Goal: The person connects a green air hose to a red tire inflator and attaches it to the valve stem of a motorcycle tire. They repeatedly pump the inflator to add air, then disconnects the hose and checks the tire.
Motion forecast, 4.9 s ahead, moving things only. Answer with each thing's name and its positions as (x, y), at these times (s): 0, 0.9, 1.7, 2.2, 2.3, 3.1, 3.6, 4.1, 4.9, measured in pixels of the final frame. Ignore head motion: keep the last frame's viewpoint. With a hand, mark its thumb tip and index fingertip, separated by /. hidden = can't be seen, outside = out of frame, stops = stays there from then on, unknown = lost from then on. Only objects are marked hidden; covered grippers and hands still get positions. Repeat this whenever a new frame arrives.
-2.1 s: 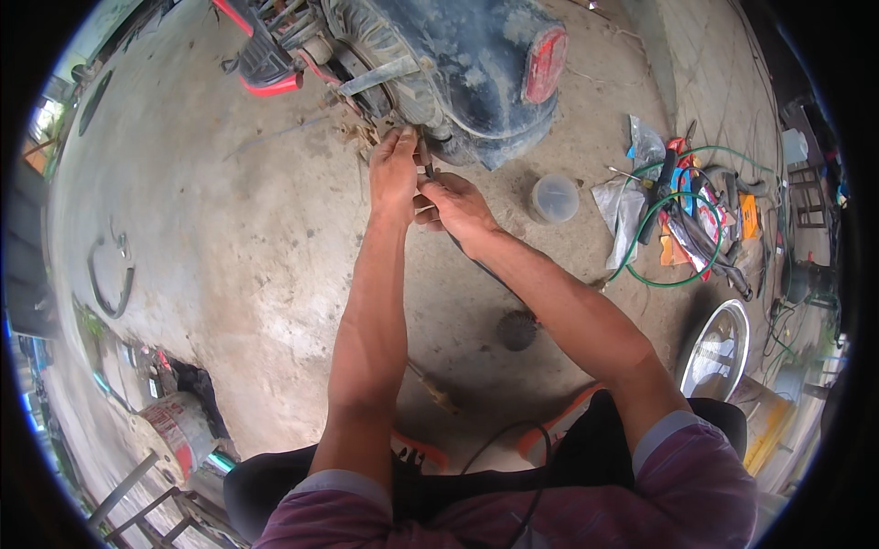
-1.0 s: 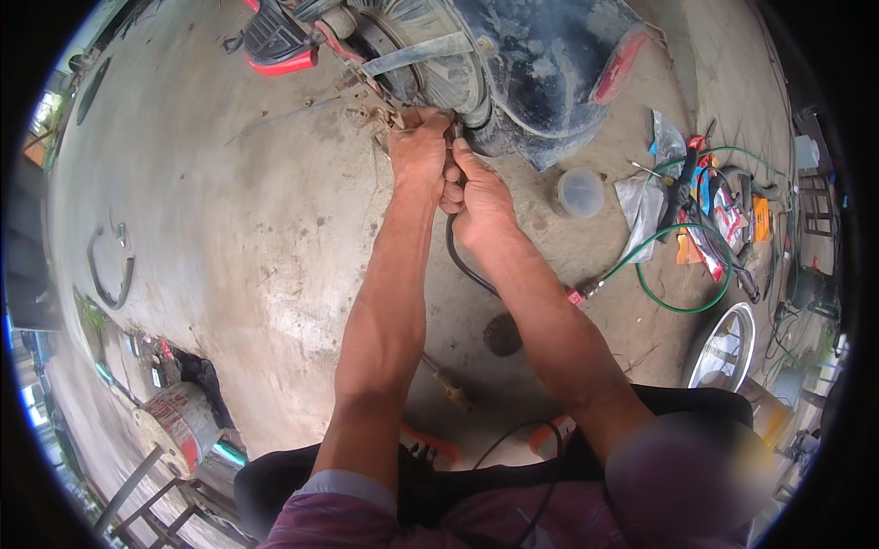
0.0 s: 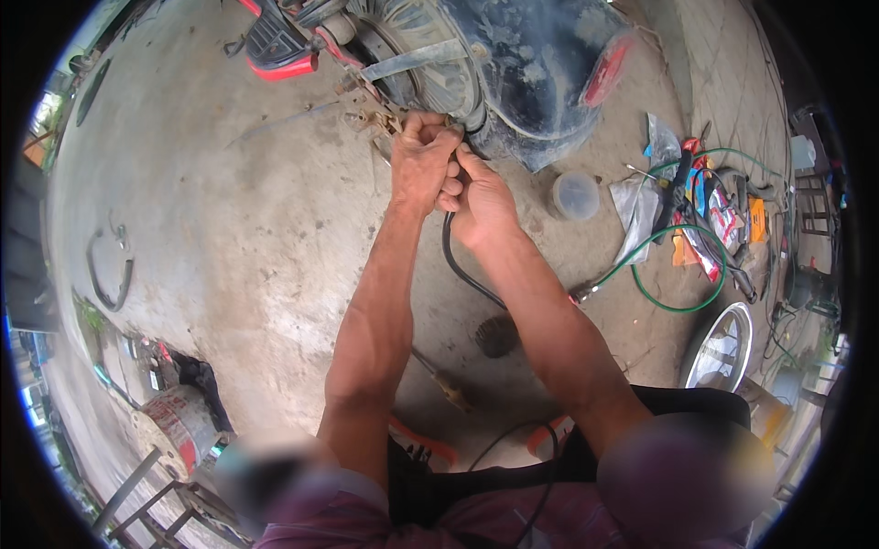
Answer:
red tire inflator with gauge and black hose: (501, 327) (538, 334) (539, 333) (547, 329) stops
left hand: (458, 129)/(446, 127) (451, 122)/(443, 120) (450, 121)/(442, 118) (454, 147)/(452, 152) (452, 146)/(450, 153) (451, 142)/(459, 153) (442, 136)/(436, 121) (444, 141)/(438, 123) (446, 140)/(447, 119)
right hand: (461, 145)/(454, 155) (579, 326)/(559, 296) (575, 328)/(558, 310) (582, 326)/(562, 301) (580, 324)/(559, 298) (534, 64)/(528, 64) (530, 59)/(523, 60) (531, 58)/(524, 59) (526, 44)/(519, 47)

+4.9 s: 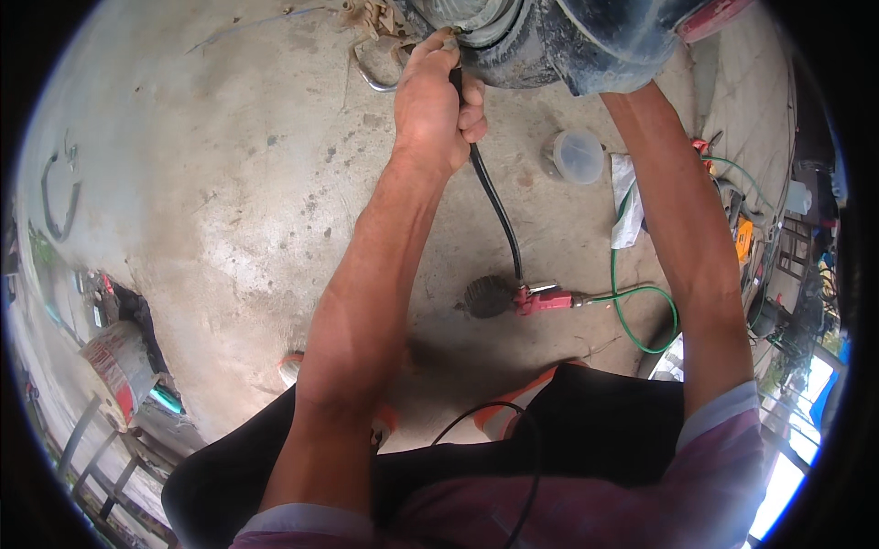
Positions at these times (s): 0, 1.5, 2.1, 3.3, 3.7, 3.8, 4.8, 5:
red tire inflator with gauge and black hose: (526, 298) (531, 300) (535, 303) (431, 301) (432, 300) (435, 299) (446, 294) (448, 297)
left hand: (448, 53)/(452, 34) (442, 47)/(461, 36) (442, 27)/(447, 35) (452, 42)/(444, 44) (445, 46)/(445, 60) (452, 45)/(443, 62) (444, 36)/(452, 67) (446, 38)/(455, 66)
right hand: outside (551, 306)/(543, 274) (471, 66)/(433, 96) (461, 61)/(437, 81) (461, 60)/(433, 78) (463, 62)/(432, 79) (464, 59)/(440, 76) (469, 62)/(440, 78)

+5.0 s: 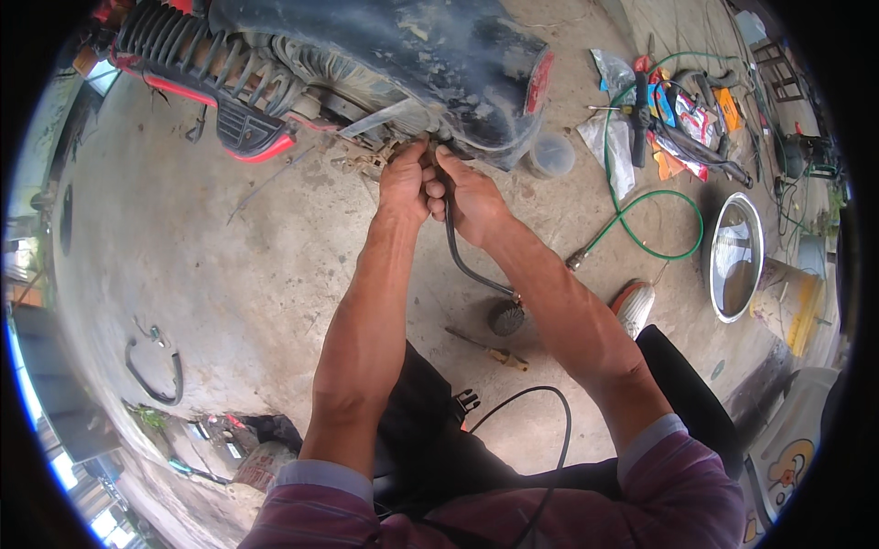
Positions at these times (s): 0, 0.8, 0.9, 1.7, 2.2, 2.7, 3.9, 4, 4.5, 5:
red tire inflator with gauge and black hose: (514, 303) (529, 298) (529, 297) (546, 291) (561, 285) (549, 276) (574, 258) (567, 256) (559, 251) (560, 252)
left hand: (416, 135)/(434, 150) (415, 136)/(423, 136) (418, 135)/(425, 136) (427, 131)/(435, 133) (424, 134)/(436, 141) (426, 141)/(430, 143) (429, 140)/(431, 130) (426, 138)/(429, 131) (424, 138)/(430, 141) (428, 138)/(430, 150)
right hand: (442, 149)/(431, 170) (534, 265)/(547, 293) (531, 263)/(543, 292) (552, 254)/(563, 260) (543, 248)/(576, 236) (499, 196)/(499, 206) (446, 156)/(441, 172) stops

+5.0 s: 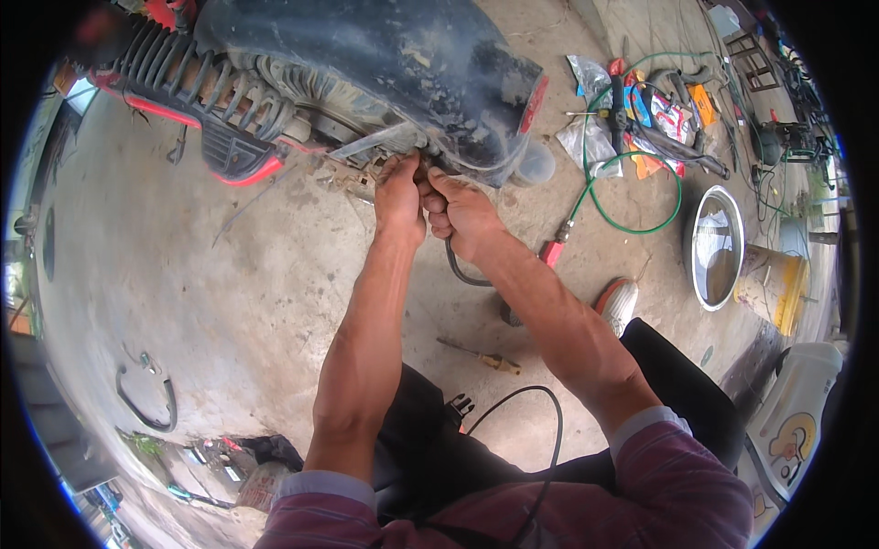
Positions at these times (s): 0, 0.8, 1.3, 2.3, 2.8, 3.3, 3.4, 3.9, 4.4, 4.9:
red tire inflator with gauge and black hose: (547, 258) (548, 258) (535, 283) (627, 221) (575, 156) (539, 140) (542, 138) (564, 152) (549, 147) (546, 146)
green air hose: (633, 231) (633, 231) (633, 231) (614, 45) outside outside outside (590, 84) (586, 95) (589, 98)
left hand: (413, 153)/(415, 165) (423, 154)/(425, 168) (421, 153)/(422, 162) (437, 154)/(438, 163) (437, 169)/(444, 179) (426, 180)/(438, 192) (429, 180)/(438, 193) (449, 191)/(451, 194) (450, 184)/(448, 188) (450, 174)/(443, 180)
right hand: (433, 167)/(425, 188) (434, 165)/(422, 187) (541, 241)/(567, 264) (601, 174)/(618, 153) (522, 141)/(512, 100) (482, 125)/(462, 87) (481, 124)/(460, 86) (527, 144)/(523, 126) (514, 121)/(503, 110) (519, 116)/(497, 102)

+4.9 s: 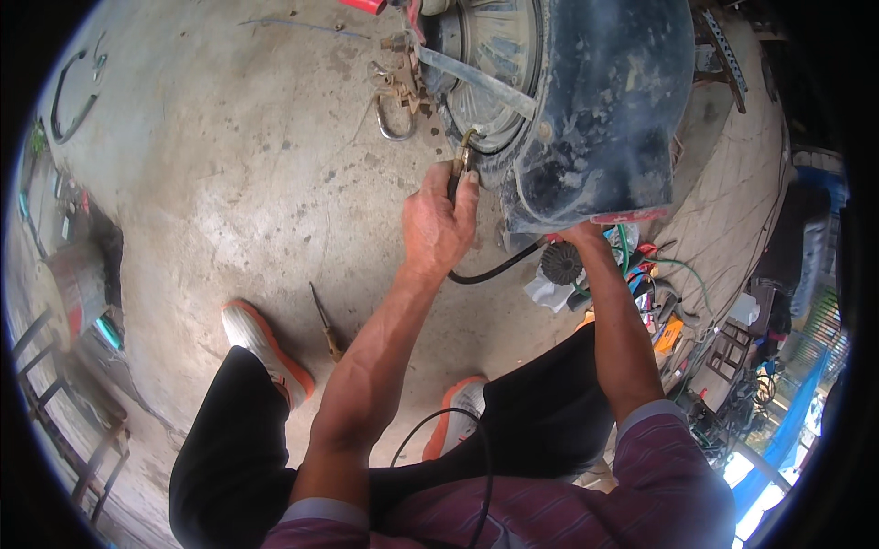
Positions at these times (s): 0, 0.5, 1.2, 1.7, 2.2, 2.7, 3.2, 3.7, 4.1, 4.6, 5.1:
green air hose: (625, 248) (623, 249) (620, 248) (621, 255) (625, 252) (624, 250) (632, 271) (633, 266) stops
left hand: (471, 177)/(459, 175) (472, 171)/(459, 176) (466, 168)/(451, 142) (461, 164)/(455, 137) (463, 154)/(456, 133) (459, 150)/(456, 127) (463, 146)/(459, 127) stops
right hand: (555, 199)/(553, 172) (545, 204)/(545, 182) (535, 205)/(539, 174) (539, 215)/(549, 185) (545, 198)/(545, 185) (586, 178)/(557, 166) (566, 200)/(552, 188) (548, 220)/(552, 190) (535, 233)/(547, 189) (550, 206)/(556, 186) (539, 221)/(541, 199)

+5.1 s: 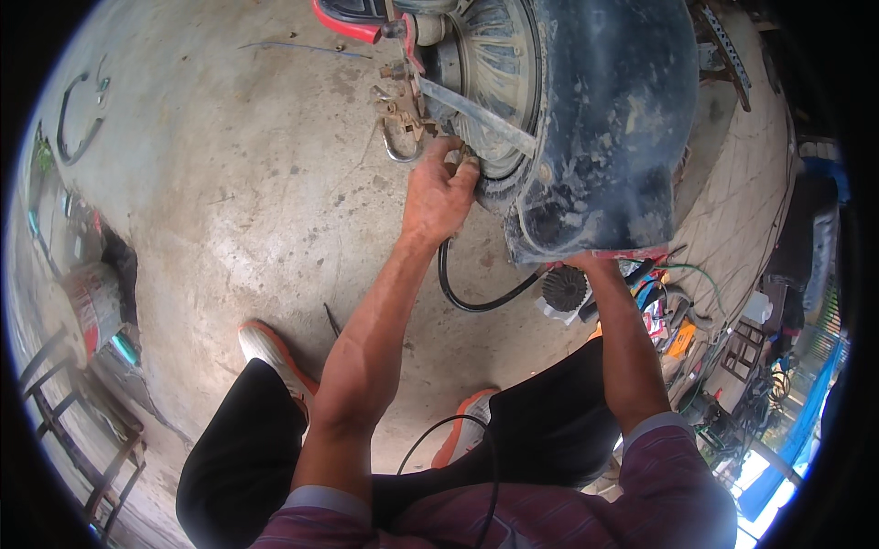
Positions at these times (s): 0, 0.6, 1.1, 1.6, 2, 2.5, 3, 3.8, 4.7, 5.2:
red tire inflator with gauge and black hose: (555, 268) (558, 266) (560, 264) (550, 279) (549, 289) (547, 296) stops
green air hose: (641, 274) (632, 259) (631, 260) (625, 262) (604, 249) (601, 248) (593, 249) stops
left hand: (472, 163)/(459, 145) (453, 184)/(464, 199) (456, 166)/(458, 193) (470, 194)/(480, 214) (466, 198)/(475, 215) (465, 186)/(467, 190) (474, 177)/(479, 175) (479, 185)/(481, 182) (490, 197)/(473, 182) (488, 209)/(471, 199)
right hand: (547, 235)/(549, 213) (546, 235)/(548, 222) (551, 235)/(551, 227) (520, 249)/(526, 216) (525, 256)/(527, 232) (527, 261)/(537, 244) (513, 262)/(522, 240) (509, 263)/(527, 267) (525, 256)/(529, 239) (521, 258)/(527, 234)

